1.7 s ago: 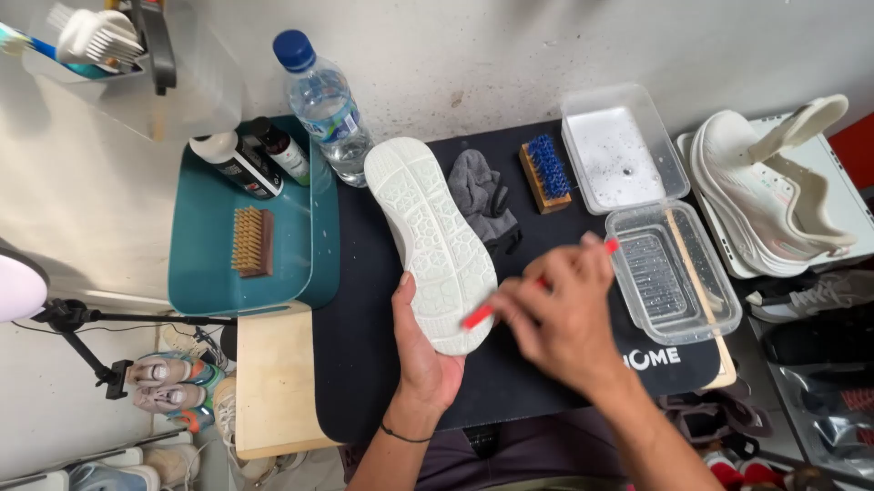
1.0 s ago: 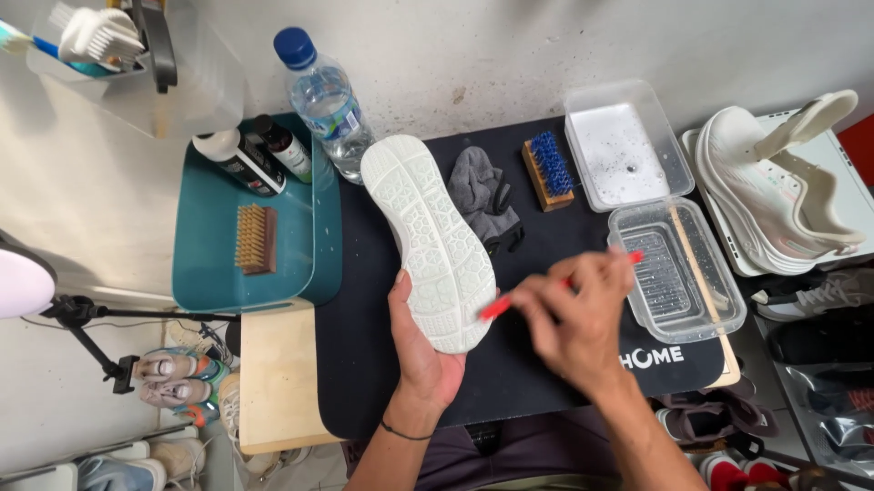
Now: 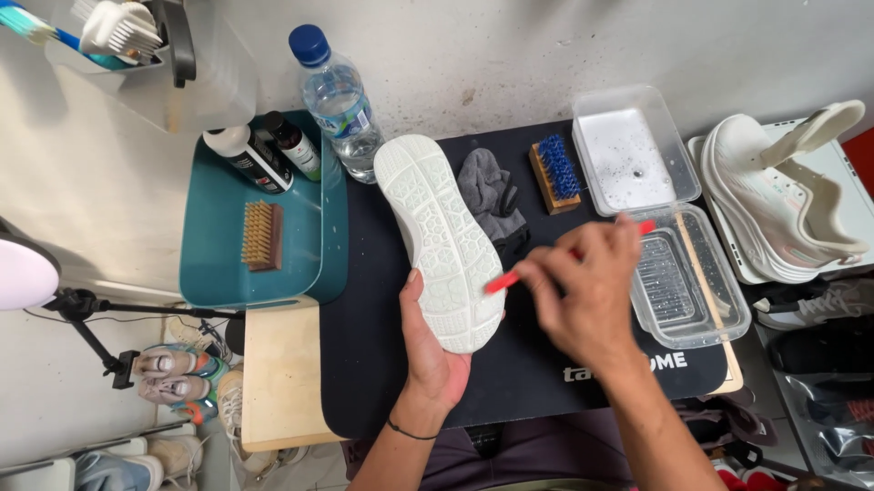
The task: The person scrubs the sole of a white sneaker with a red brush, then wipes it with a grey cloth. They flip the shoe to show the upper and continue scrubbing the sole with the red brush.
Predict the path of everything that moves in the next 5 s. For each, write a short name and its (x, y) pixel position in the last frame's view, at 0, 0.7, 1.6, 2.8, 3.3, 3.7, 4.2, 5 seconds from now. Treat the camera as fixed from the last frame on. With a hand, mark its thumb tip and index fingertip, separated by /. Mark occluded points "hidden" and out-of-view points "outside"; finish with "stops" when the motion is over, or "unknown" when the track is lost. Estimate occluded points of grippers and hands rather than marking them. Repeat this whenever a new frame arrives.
white sneaker: (441, 241) (442, 244) (440, 248) (433, 247) (430, 247) (428, 248) (430, 250) (430, 257)
red toothbrush: (569, 255) (562, 260) (543, 231) (551, 313) (561, 306) (541, 316) (547, 311) (550, 311)
left hand: (412, 274)/(451, 244) (413, 277)/(452, 248) (413, 280)/(450, 249) (403, 280)/(444, 244) (400, 281)/(440, 244) (395, 281)/(448, 249) (400, 283)/(439, 249) (408, 295)/(399, 264)
right hand: (516, 263)/(531, 257) (517, 267)/(524, 266) (501, 260)/(509, 255) (497, 307)/(513, 310) (511, 295)/(528, 303) (492, 312)/(500, 320) (500, 306)/(509, 313) (511, 307)/(520, 316)

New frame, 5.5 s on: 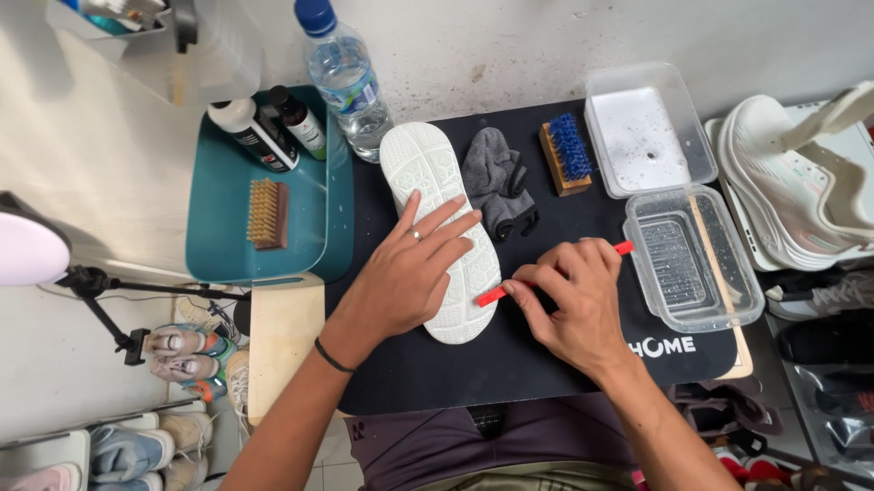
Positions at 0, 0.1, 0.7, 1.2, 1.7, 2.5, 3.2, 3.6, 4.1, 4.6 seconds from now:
white sneaker: (440, 232) (443, 235) (424, 232) stops
red toothbrush: (554, 271) (546, 275) (524, 287) (531, 290) (552, 281) (521, 311) (547, 290) (539, 300) (552, 289) (554, 309)
left hand: (439, 260)/(477, 247) (465, 255)/(494, 236) (460, 259)/(482, 243) stops
right hand: (509, 280)/(517, 280) (504, 284)/(514, 286) (475, 305)/(485, 305) (478, 301)/(490, 301) (494, 275)/(515, 280) (467, 310)/(483, 313) (495, 290)/(510, 293) (486, 304)/(503, 307) (503, 282)/(519, 287) (505, 284)/(519, 295)

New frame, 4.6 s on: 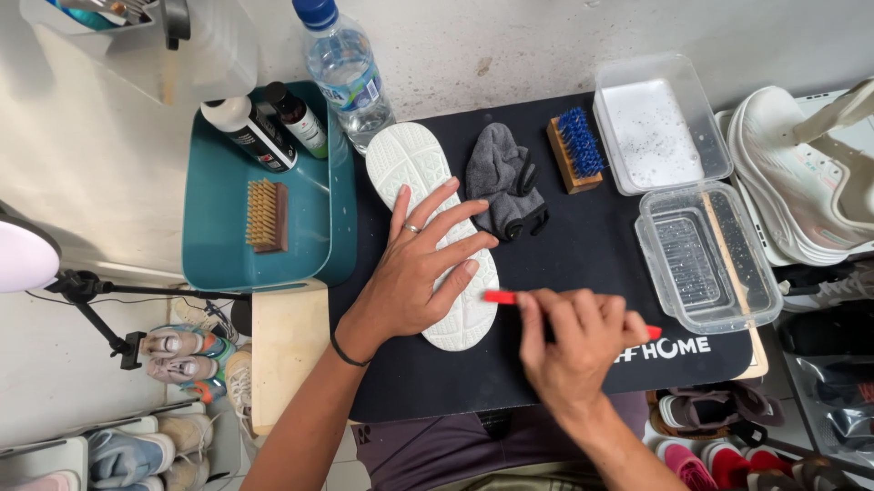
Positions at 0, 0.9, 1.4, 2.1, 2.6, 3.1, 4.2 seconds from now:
red toothbrush: (572, 314) (575, 309) (558, 321) (545, 325) (549, 312) (566, 297) (557, 309)
right hand: (521, 288)/(535, 299) (527, 285)/(537, 298) (514, 301)/(520, 316) (491, 318)/(503, 327) (492, 319)/(506, 317) (523, 295)/(524, 304) (503, 306)/(514, 314)

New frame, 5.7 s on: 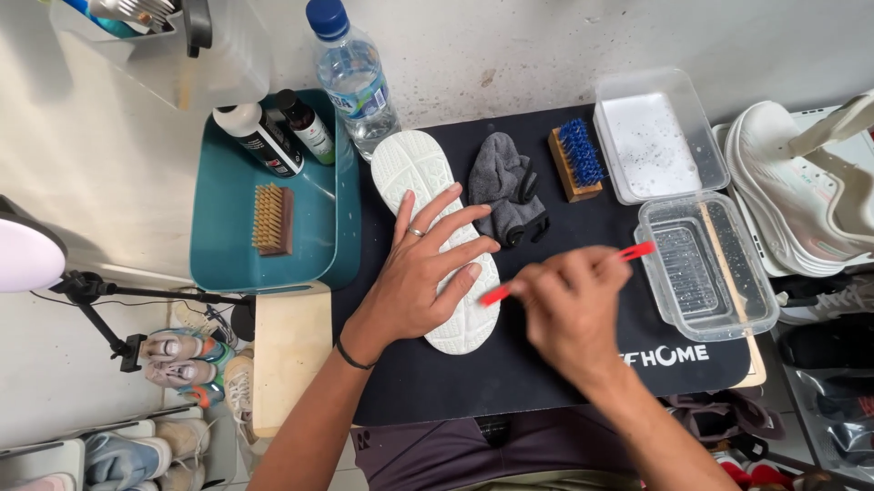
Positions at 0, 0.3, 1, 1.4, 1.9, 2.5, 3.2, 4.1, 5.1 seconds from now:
red toothbrush: (567, 271) (544, 293) (553, 303) (563, 307) (546, 316) (579, 266) (569, 253) (567, 296) (576, 299)
right hand: (517, 272)/(526, 278) (499, 295)/(510, 295) (501, 308)/(510, 307) (517, 303)/(516, 312) (493, 318)/(502, 317) (514, 276)/(526, 274) (515, 261)/(529, 263) (516, 294)/(524, 302) (525, 294)/(533, 295)

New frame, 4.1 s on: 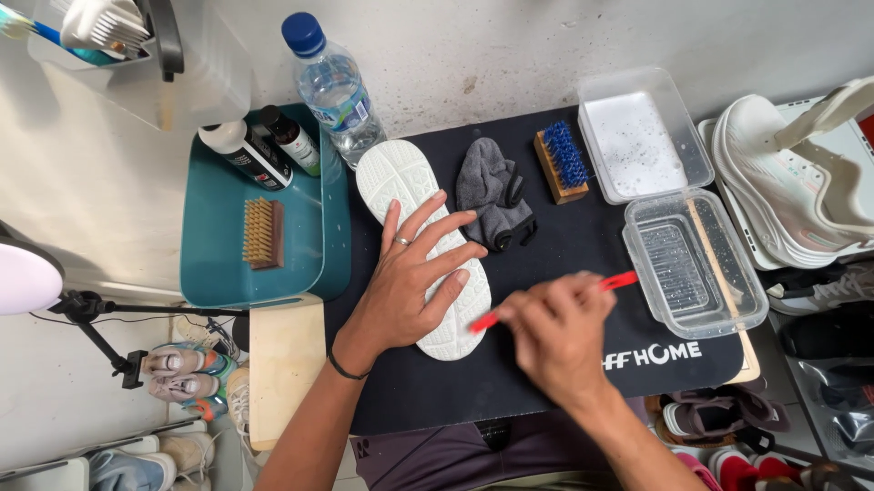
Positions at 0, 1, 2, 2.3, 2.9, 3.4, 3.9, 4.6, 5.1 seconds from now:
red toothbrush: (553, 300) (562, 303) (538, 329) (537, 326) (561, 310) (550, 319) (545, 307) (546, 306) (530, 319)
right hand: (503, 300)/(511, 307) (512, 299)/(520, 300) (494, 332)/(495, 340) (484, 338)/(495, 333) (512, 309)/(516, 316) (500, 321)/(508, 328) (494, 322)/(508, 320) (496, 321)/(506, 317) (486, 331)/(490, 328)

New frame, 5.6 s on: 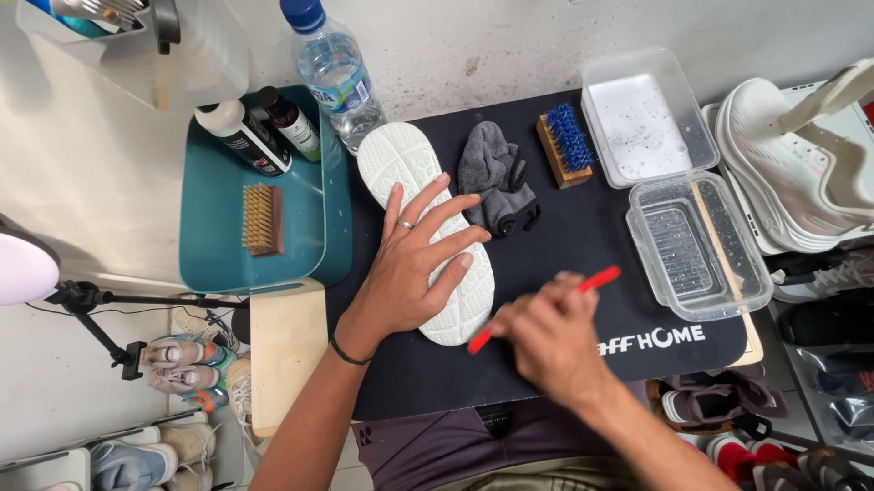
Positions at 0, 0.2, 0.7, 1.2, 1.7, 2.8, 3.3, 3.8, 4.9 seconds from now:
red toothbrush: (544, 308) (537, 302) (537, 285) (536, 272) (541, 280) (569, 299) (565, 300) (564, 293) (543, 268)
right hand: (502, 318)/(499, 324) (484, 317)/(495, 310) (487, 294)/(497, 298) (493, 284)/(492, 292) (491, 287)/(496, 289) (520, 290)/(526, 299) (517, 292)/(523, 299) (517, 287)/(524, 298) (494, 275)/(505, 283)

